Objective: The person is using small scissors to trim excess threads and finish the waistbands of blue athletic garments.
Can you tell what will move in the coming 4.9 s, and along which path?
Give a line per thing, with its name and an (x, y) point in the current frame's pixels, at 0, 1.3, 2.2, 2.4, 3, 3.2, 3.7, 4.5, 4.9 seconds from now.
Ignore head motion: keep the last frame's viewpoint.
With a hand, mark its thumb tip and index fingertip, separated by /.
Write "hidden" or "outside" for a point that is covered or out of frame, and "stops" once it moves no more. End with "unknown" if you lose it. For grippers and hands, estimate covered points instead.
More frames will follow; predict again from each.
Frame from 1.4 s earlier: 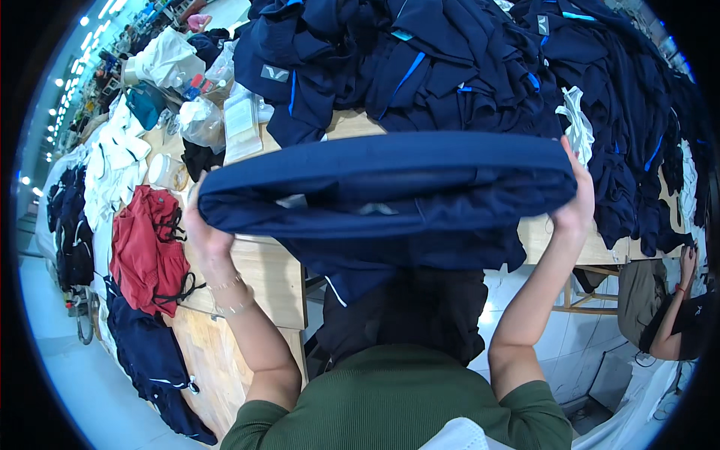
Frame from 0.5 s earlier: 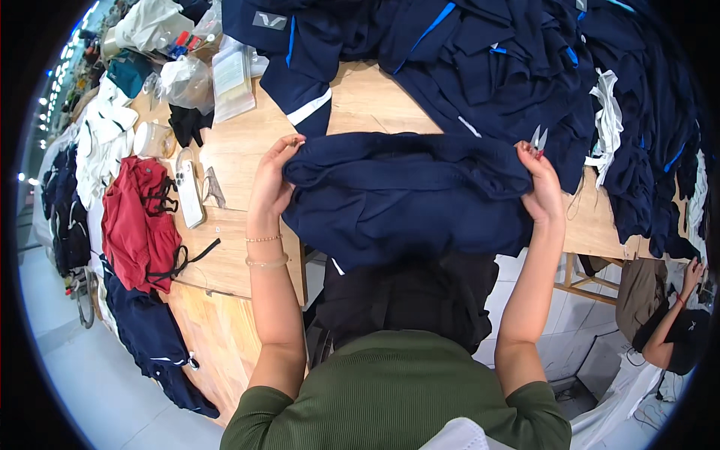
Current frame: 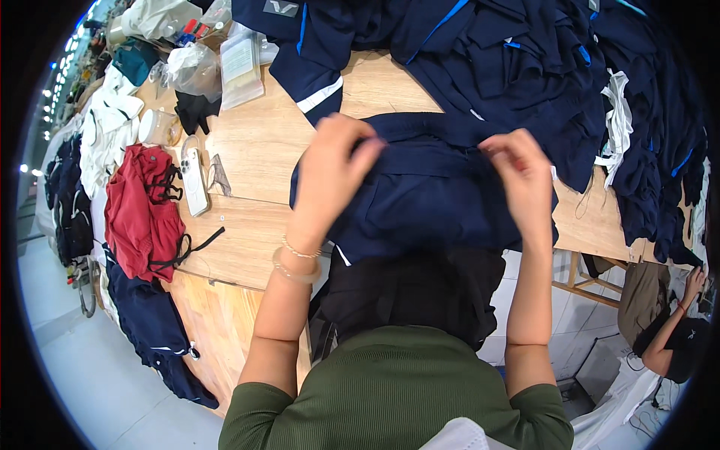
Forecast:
small thread scissors: hidden (481, 146) (469, 146) (461, 154) (466, 146) (464, 139) (448, 139) (424, 150) (461, 123)
left hand: (367, 141)/(360, 129) (420, 129)/(432, 97) (416, 137)/(437, 99) (412, 136)/(432, 96) (411, 135)/(429, 95) (394, 128)/(413, 84) (393, 128)/(418, 83) (393, 124)/(417, 89) (364, 106)/(376, 87)
right hand: (497, 153)/(493, 143) (470, 146)/(480, 141) (455, 152)/(470, 145) (451, 159)/(465, 149) (452, 150)/(466, 142) (460, 146)/(473, 130) (446, 148)/(456, 131) (420, 161)/(430, 140) (458, 124)/(460, 116)

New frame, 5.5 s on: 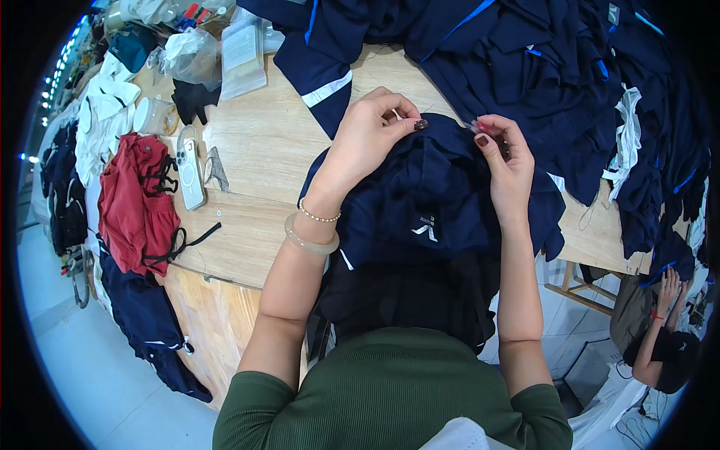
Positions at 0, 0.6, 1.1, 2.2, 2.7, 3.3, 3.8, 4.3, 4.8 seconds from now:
navy blue athletic garment: (430, 193) (431, 192) (431, 192) (412, 194) (410, 197) (405, 198) (404, 198) (403, 204) (401, 204)
small thread scissors: (478, 129) (455, 127) (451, 127) (419, 138) (393, 164) (391, 159) (388, 162) (375, 182) (366, 178)
left hand: (413, 119)/(412, 117) (412, 114)/(413, 117) (414, 114)/(413, 118) (357, 175)/(354, 173) (368, 201)/(367, 197) (357, 174)/(337, 175) (347, 180)/(345, 180) (345, 192)/(345, 187) (348, 194)/(348, 189)
right hand: (478, 133)/(482, 121) (455, 134)/(467, 123) (450, 133)/(459, 122) (423, 143)/(411, 147) (401, 159)/(400, 179) (399, 158)/(395, 176) (394, 164)/(391, 180) (381, 177)/(383, 196) (370, 176)/(371, 193)

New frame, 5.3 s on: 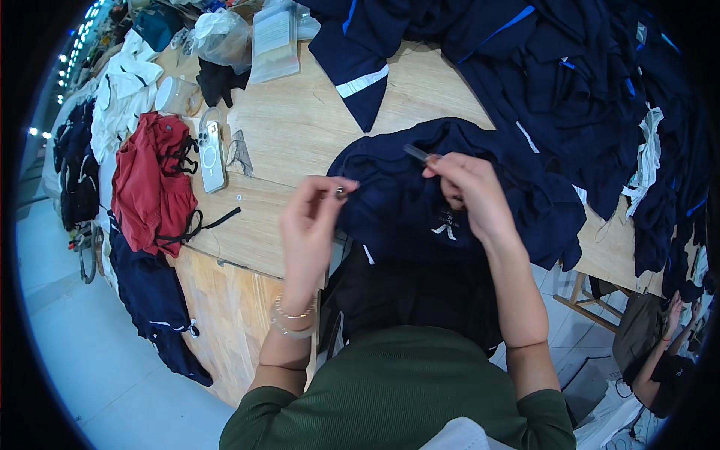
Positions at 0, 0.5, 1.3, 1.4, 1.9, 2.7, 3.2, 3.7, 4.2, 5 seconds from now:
small thread scissors: (425, 157) (472, 139) (455, 143) (444, 151) (436, 141) (439, 139) (436, 148) (424, 161) (429, 154) (428, 152)
left hand: (336, 191)/(342, 189) (362, 189)/(362, 181) (401, 157)/(405, 154) (400, 157)/(405, 152) (409, 154)/(411, 153) (409, 156)/(411, 153) (411, 156)/(414, 157) (410, 162)/(412, 160) stops
right hand: (434, 160)/(426, 177) (480, 135)/(465, 152) (467, 146)/(453, 159) (452, 154)/(442, 162) (439, 144)/(432, 154) (443, 143)/(433, 152) (441, 151)/(436, 158) (433, 165)/(445, 169) (428, 157)/(442, 162) (430, 155)/(440, 154)

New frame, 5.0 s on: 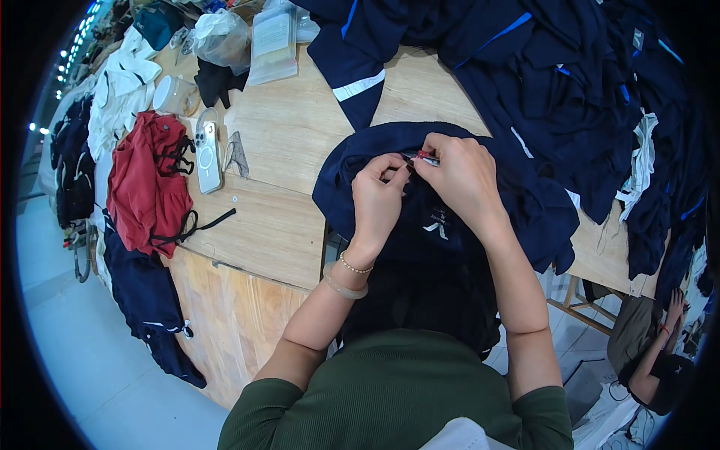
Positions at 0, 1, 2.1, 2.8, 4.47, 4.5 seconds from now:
navy blue athletic garment: (428, 200) (451, 200) (460, 195) (455, 194) stops
small thread scissors: (422, 156) (590, 206) (557, 191) (559, 190) (603, 202) (604, 202)
left hand: (406, 167)/(407, 165) (402, 189)/(404, 179) (470, 142)/(460, 136) (448, 145)/(450, 148) (182, 149)/(179, 144) (183, 154)/(179, 149)
right hand: (423, 159)/(433, 158) (570, 200)/(567, 196) (539, 190)/(535, 186) (541, 189)/(538, 186) (618, 202)/(594, 192) (616, 202)/(593, 193)

